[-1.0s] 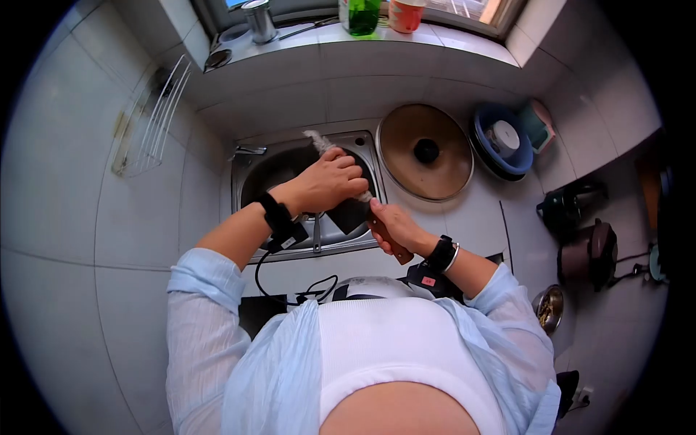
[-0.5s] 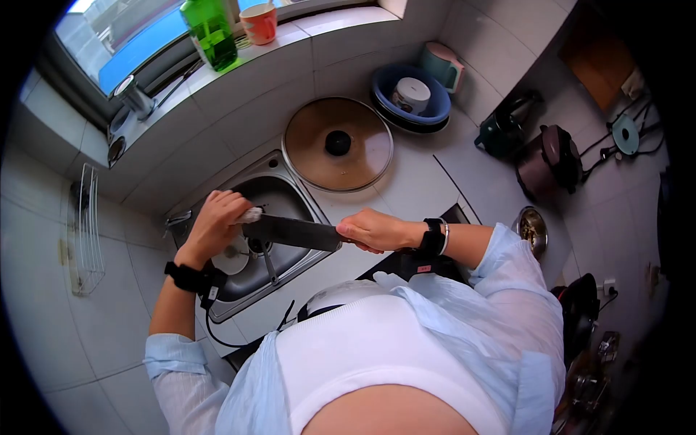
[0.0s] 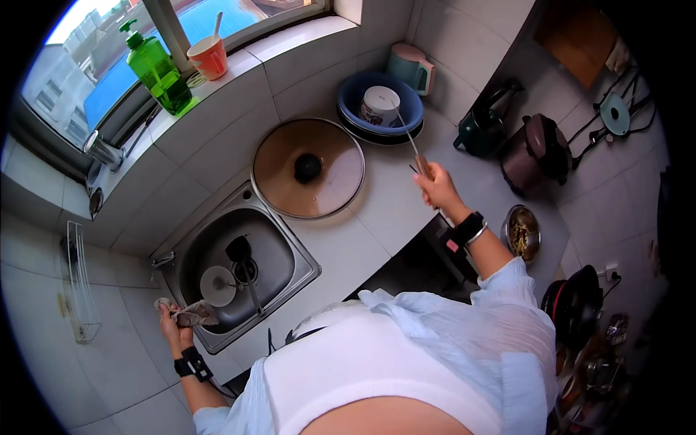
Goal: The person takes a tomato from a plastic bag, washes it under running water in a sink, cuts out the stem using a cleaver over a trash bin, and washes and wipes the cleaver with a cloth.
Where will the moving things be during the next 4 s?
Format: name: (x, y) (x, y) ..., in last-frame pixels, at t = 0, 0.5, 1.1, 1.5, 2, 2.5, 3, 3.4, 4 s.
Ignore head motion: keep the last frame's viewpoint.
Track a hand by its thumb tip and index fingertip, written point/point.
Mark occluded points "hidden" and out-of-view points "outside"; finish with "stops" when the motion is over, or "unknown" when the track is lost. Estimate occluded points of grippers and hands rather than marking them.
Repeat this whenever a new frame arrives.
cleaver with wooden handle: (414, 150) (414, 106) (388, 101) (383, 126) (383, 126) (383, 126) (383, 126) (383, 126) hidden
grey-beige cloth: (189, 313) (199, 329) (206, 300) (189, 278) (177, 308) (123, 308) (89, 319) (89, 319) hidden
left hand: (158, 302)/(166, 303) (166, 319)/(174, 320) (179, 300)/(184, 293) (159, 281)/(172, 259) (155, 308)/(163, 292) (138, 345)/(133, 333) (139, 350)/(125, 344) (228, 318)/(199, 290) (314, 282)/(321, 278)
right hand: (415, 178)/(420, 175) (426, 120)/(427, 116) (392, 118)/(389, 110) (203, 282)/(193, 263) (186, 311)/(180, 299) (91, 279)/(87, 279) (101, 283)/(83, 275) (263, 316)/(236, 295) (465, 368)/(468, 358)

